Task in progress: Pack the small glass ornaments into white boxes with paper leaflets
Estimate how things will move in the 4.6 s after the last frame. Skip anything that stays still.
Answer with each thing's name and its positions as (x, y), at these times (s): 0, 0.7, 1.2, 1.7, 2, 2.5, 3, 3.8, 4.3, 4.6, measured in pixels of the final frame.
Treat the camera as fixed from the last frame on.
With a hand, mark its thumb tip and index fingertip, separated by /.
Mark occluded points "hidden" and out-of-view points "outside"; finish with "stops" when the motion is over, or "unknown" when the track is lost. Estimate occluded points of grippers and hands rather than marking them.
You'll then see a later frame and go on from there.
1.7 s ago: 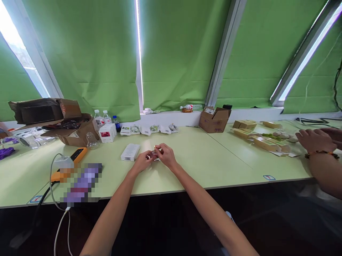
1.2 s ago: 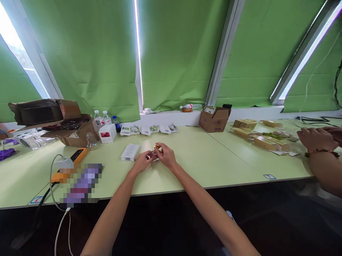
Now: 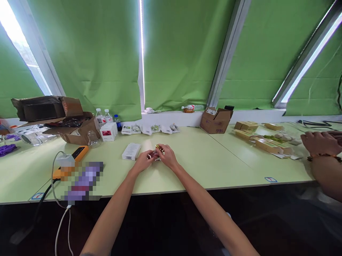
small round glass bottle: (156, 156) (156, 155) (156, 155) (156, 155) (156, 155) (156, 155) (156, 154) (161, 152) stops
right hand: (158, 150)/(156, 147) (157, 150)/(157, 148) (156, 150)/(158, 149) (156, 151)/(158, 151) (156, 151)/(158, 151) (157, 153)/(157, 151) (156, 155)/(156, 150) (160, 150)/(163, 149) stops

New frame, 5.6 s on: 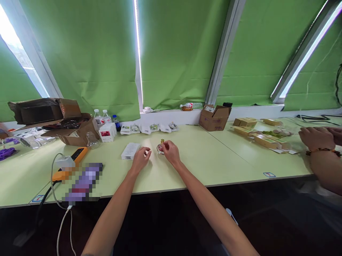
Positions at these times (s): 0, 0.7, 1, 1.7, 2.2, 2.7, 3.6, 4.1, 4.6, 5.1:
small white box: (130, 151) (132, 150) (132, 149) (136, 149) (138, 150) (139, 149) (149, 146) (150, 146) (150, 151) (150, 150)
left hand: (151, 152)/(151, 152) (139, 152)/(132, 148) (139, 152)/(132, 148) (140, 154)/(134, 148) (142, 153)/(135, 148) (142, 154)/(135, 146) (150, 154)/(143, 144) (154, 155)/(145, 143) (149, 150)/(145, 144) (149, 149)/(144, 140)
right hand: (163, 145)/(163, 147) (159, 151)/(159, 154) (159, 151)/(159, 154) (160, 152)/(159, 153) (160, 152)/(159, 154) (159, 153)/(159, 155) (155, 153)/(154, 149) (156, 153)/(156, 150) (155, 152)/(156, 152) (155, 153)/(156, 147)

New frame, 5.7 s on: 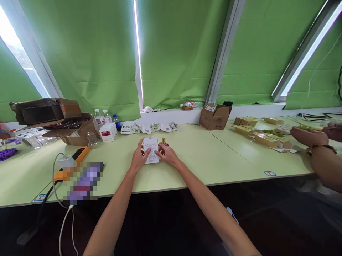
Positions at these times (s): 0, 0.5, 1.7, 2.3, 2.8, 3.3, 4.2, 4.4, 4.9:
left hand: (150, 149)/(144, 139) (151, 150)/(145, 140) (151, 150)/(147, 141) (152, 150)/(146, 143) (152, 151)/(145, 144) (152, 151)/(145, 146) (151, 150)/(145, 144) stops
right hand: (156, 153)/(156, 147) (157, 153)/(157, 142) (156, 153)/(158, 139) (156, 153)/(157, 142) stops

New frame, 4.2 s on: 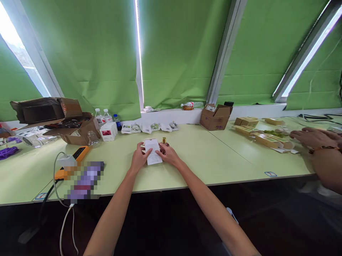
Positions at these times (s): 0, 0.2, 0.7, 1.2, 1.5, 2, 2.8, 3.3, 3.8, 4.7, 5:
small white box: (153, 151) (152, 151) (151, 150) (148, 147) (147, 147) (147, 148) (147, 146) (148, 144) (146, 143) (149, 147) (150, 147)
left hand: (152, 150)/(145, 143) (151, 149)/(144, 141) (150, 148)/(145, 141) (148, 149)/(145, 143) (146, 148)/(143, 143) (147, 148)/(143, 143) (146, 149)/(146, 143) (149, 151)/(150, 145) (145, 151)/(149, 145) (146, 154)/(154, 149) (147, 154)/(155, 149)
right hand: (157, 152)/(157, 144) (157, 152)/(157, 144) (157, 153)/(157, 141) (157, 150)/(156, 151) (162, 150)/(157, 151) (165, 150)/(160, 155) (163, 147)/(166, 138) (163, 148)/(164, 143) (164, 144)/(166, 139) (159, 148)/(160, 143) (159, 148)/(160, 142)

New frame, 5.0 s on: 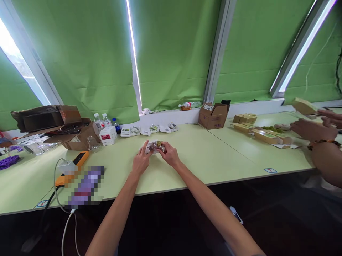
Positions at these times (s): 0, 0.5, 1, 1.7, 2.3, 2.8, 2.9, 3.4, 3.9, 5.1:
small round glass bottle: (157, 147) (162, 146) (164, 144) (160, 145) (155, 150) (153, 151) (154, 151) (154, 151) (157, 149) (153, 153)
gold bottle cap: (159, 144) (163, 142) (165, 139) (160, 143) (158, 148) (157, 151) (158, 151) (158, 151) (161, 148) (157, 154)
left hand: (146, 156)/(154, 151) (147, 155)/(153, 151) (148, 154)/(152, 150) (148, 155)/(149, 148) (148, 156)/(148, 146) (149, 155)/(150, 147) (149, 155)/(150, 147) (149, 156)/(150, 148) (151, 155)/(149, 148) (148, 159)/(150, 151)
right hand: (158, 149)/(159, 144) (161, 146)/(162, 141) (163, 145)/(165, 139) (161, 147)/(162, 143) (158, 152)/(157, 147) (156, 154)/(155, 148) (156, 154)/(154, 148) (157, 153)/(154, 149) (157, 153)/(156, 147) (155, 157)/(152, 151)

